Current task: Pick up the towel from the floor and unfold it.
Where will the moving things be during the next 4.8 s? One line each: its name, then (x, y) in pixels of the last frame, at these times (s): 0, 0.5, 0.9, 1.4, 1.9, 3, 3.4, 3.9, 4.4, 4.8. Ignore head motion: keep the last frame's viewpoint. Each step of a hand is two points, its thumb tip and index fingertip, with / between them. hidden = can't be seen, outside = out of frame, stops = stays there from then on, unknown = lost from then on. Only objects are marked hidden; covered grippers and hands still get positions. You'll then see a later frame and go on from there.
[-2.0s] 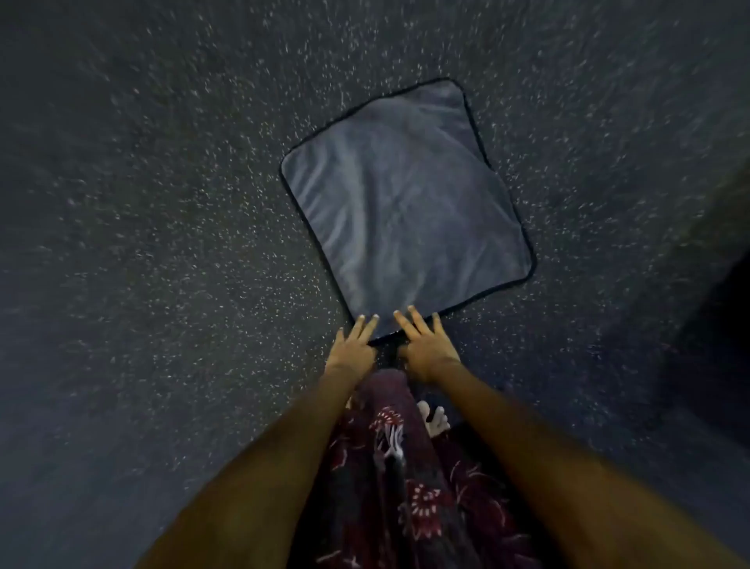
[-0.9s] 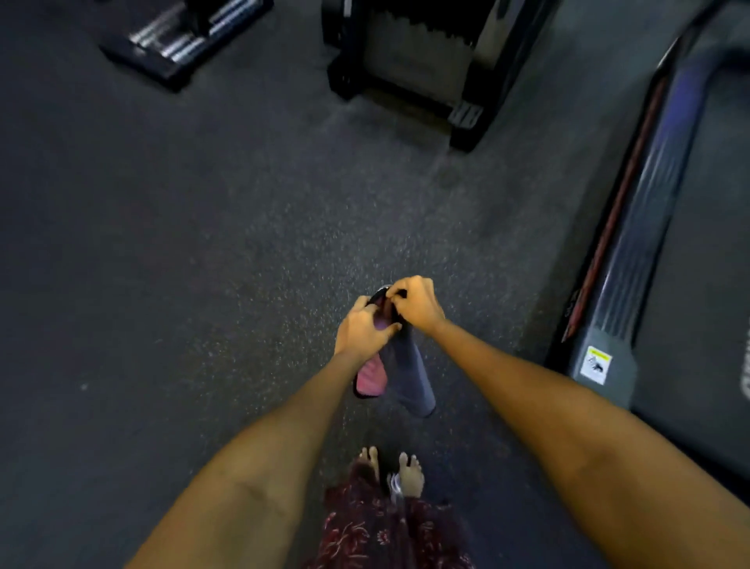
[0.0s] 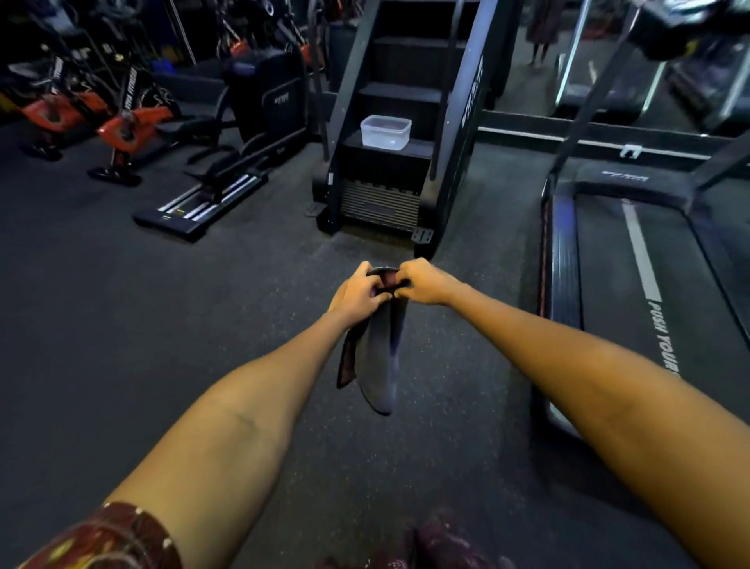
gray towel with pink underside: (376, 343) (395, 350) (397, 323) (408, 328) (411, 317) (408, 319) (405, 305) (422, 312) (410, 288) (400, 299)
left hand: (388, 298)/(376, 294) (394, 306)/(384, 294) (393, 285)/(385, 279) (406, 287)/(397, 273) (405, 281)/(397, 265) (402, 262)/(382, 255) (387, 267)/(361, 253) (432, 248)/(430, 229) (409, 184)/(400, 184) (385, 243)/(396, 248)
right hand: (397, 296)/(395, 287) (401, 294)/(400, 285) (420, 281)/(411, 265) (430, 262)/(426, 259) (446, 260)/(466, 258) (455, 250)/(474, 255) (461, 242)/(458, 240) (432, 239)/(448, 207) (444, 345)/(466, 349) (436, 293)/(446, 266)

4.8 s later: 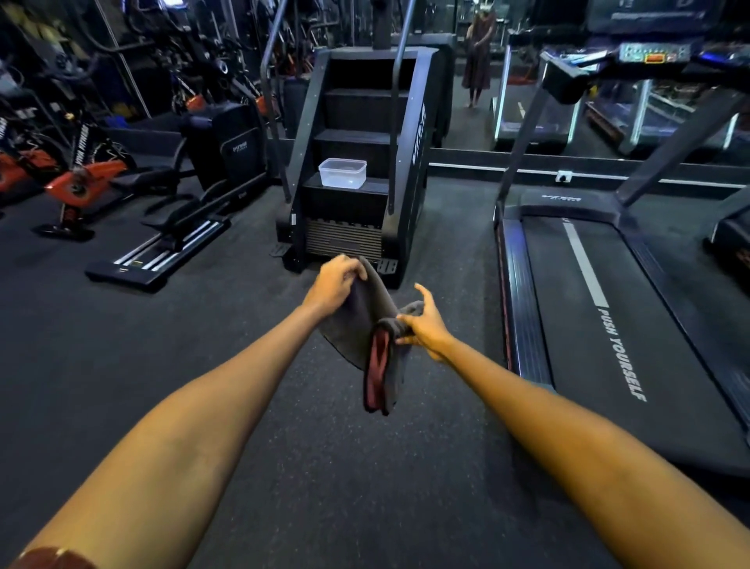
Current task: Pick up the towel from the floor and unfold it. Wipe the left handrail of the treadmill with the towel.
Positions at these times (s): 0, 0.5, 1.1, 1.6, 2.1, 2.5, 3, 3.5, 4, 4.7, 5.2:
gray towel with pink underside: (368, 328) (385, 324) (368, 324) (375, 311) (413, 314) (489, 333) (673, 364) outside (748, 263) (700, 198) (701, 112)
left hand: (347, 277)/(358, 280) (382, 302)/(379, 288) (357, 281)/(368, 278) (325, 279)/(336, 277) (380, 278)/(366, 259) (508, 293)/(497, 290) (661, 287)/(638, 294) (740, 263)/(739, 282) (714, 228)/(703, 232) (678, 175)/(664, 187) (690, 85)/(676, 98)
right hand: (399, 319)/(406, 293) (400, 295)/(396, 294) (425, 358)/(412, 337) (422, 291)/(441, 301) (426, 276)/(441, 248) (515, 310)/(510, 288) (706, 343)/(735, 361) outside outside (726, 175)/(722, 179) (718, 104)/(717, 105)

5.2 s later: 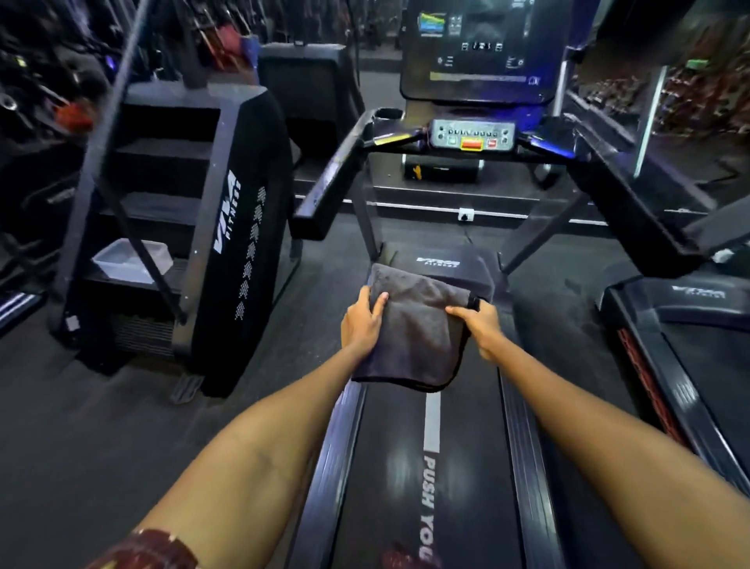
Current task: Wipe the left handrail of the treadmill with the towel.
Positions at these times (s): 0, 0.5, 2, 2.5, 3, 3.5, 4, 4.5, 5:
gray towel with pink underside: (414, 327) (367, 237) (333, 207) (337, 201) (342, 198) (342, 203) (342, 202) (340, 196) (344, 192)
left hand: (384, 292)/(374, 305) (353, 210)/(348, 213) (285, 188)/(284, 202) (287, 191)/(289, 202) (316, 204)/(300, 209) (315, 199)/(305, 198) (319, 204)/(304, 200) (320, 207)/(305, 201) (320, 200)/(309, 204)
right hand: (444, 310)/(451, 302) (386, 229)/(406, 228) (307, 199)/(297, 203) (314, 188)/(303, 192) (315, 187)/(308, 187) (324, 193)/(312, 192) (328, 194)/(318, 189) (329, 185)/(319, 181) (325, 176)/(318, 173)

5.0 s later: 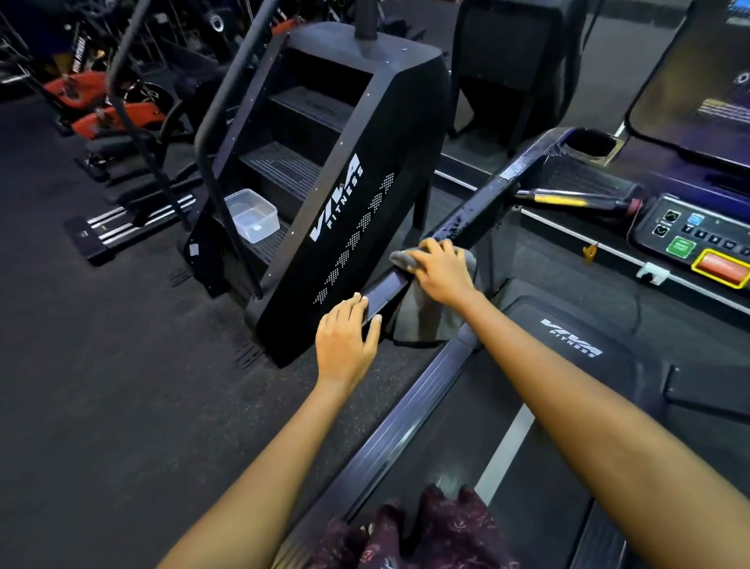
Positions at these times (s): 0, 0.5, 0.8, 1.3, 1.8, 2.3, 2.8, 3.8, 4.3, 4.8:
gray towel with pink underside: (431, 293) (449, 280) (447, 285) (449, 280) (448, 275) (468, 258) (466, 262) (465, 266) (475, 252) (484, 241)
left hand: (376, 316)/(363, 307) (394, 305)/(367, 289) (395, 304)/(366, 289) (394, 303)/(367, 287) (409, 283)/(376, 271) (427, 290)/(388, 253) (429, 289)/(388, 247) (428, 285)/(393, 261) (448, 260)/(414, 236) (442, 260)/(410, 241)
right hand: (413, 262)/(408, 250) (418, 253)/(413, 245) (431, 271)/(421, 258) (429, 263)/(420, 250) (419, 255)/(409, 240) (436, 233)/(429, 227) (422, 241)/(416, 240) (428, 241)/(421, 237) (443, 232)/(431, 226) (455, 231)/(443, 222)

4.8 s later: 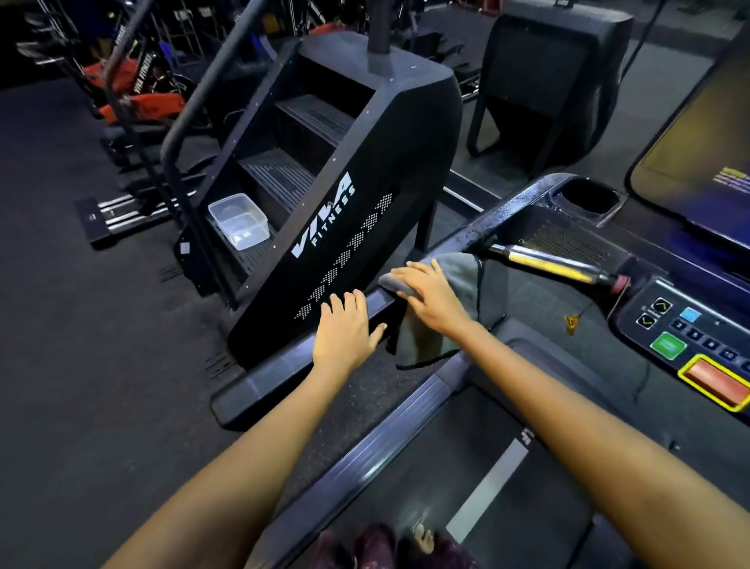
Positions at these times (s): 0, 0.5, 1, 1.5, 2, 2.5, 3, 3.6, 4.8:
gray towel with pink underside: (434, 305) (433, 308) (437, 302) (453, 287) (458, 285) (460, 282) (455, 287) (452, 285) (477, 270)
left hand: (381, 322)/(349, 294) (383, 324)/(350, 291) (381, 329)/(348, 298) (416, 309)/(389, 261) (421, 312)/(392, 262) (417, 314)/(392, 262) (415, 314)/(392, 263) (410, 316)/(390, 267) (440, 276)/(424, 243)
right hand: (402, 290)/(391, 276) (401, 291)/(389, 276) (397, 288)/(393, 264) (425, 254)/(426, 241) (425, 248)/(423, 243) (429, 246)/(427, 240) (424, 271)/(433, 253) (437, 259)/(437, 248) (457, 233)/(456, 226)

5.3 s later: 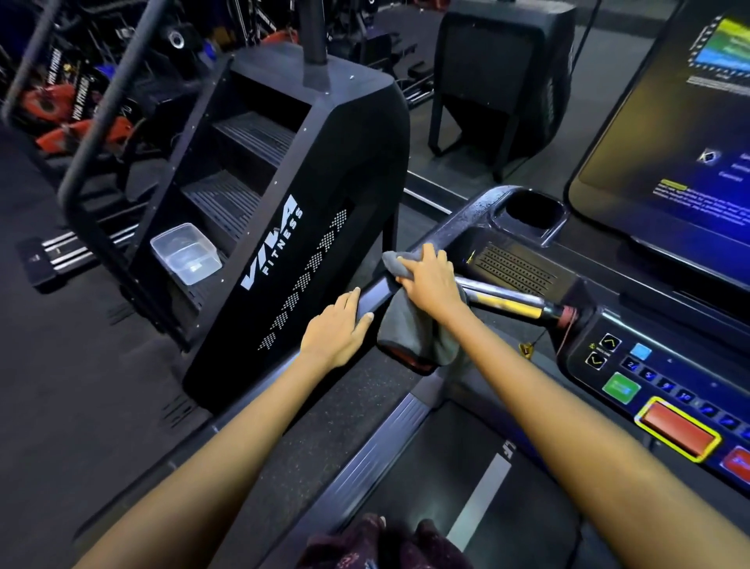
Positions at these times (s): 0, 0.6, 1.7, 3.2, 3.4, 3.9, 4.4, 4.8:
gray towel with pink underside: (420, 310) (443, 302) (453, 286) (467, 271) (491, 258) (488, 247) stops
left hand: (371, 312)/(356, 284) (396, 308)/(373, 265) (397, 310)/(376, 264) (426, 264)/(403, 247) (422, 259)/(403, 249) (440, 243)/(419, 231) (446, 252)/(417, 230) (452, 252)/(443, 224)
right hand: (400, 274)/(400, 263) (406, 273)/(406, 249) (425, 247)/(424, 231) (451, 243)/(430, 225) (473, 235)/(460, 217) (459, 224)/(461, 207) (461, 222)/(466, 205) (471, 214)/(469, 209)

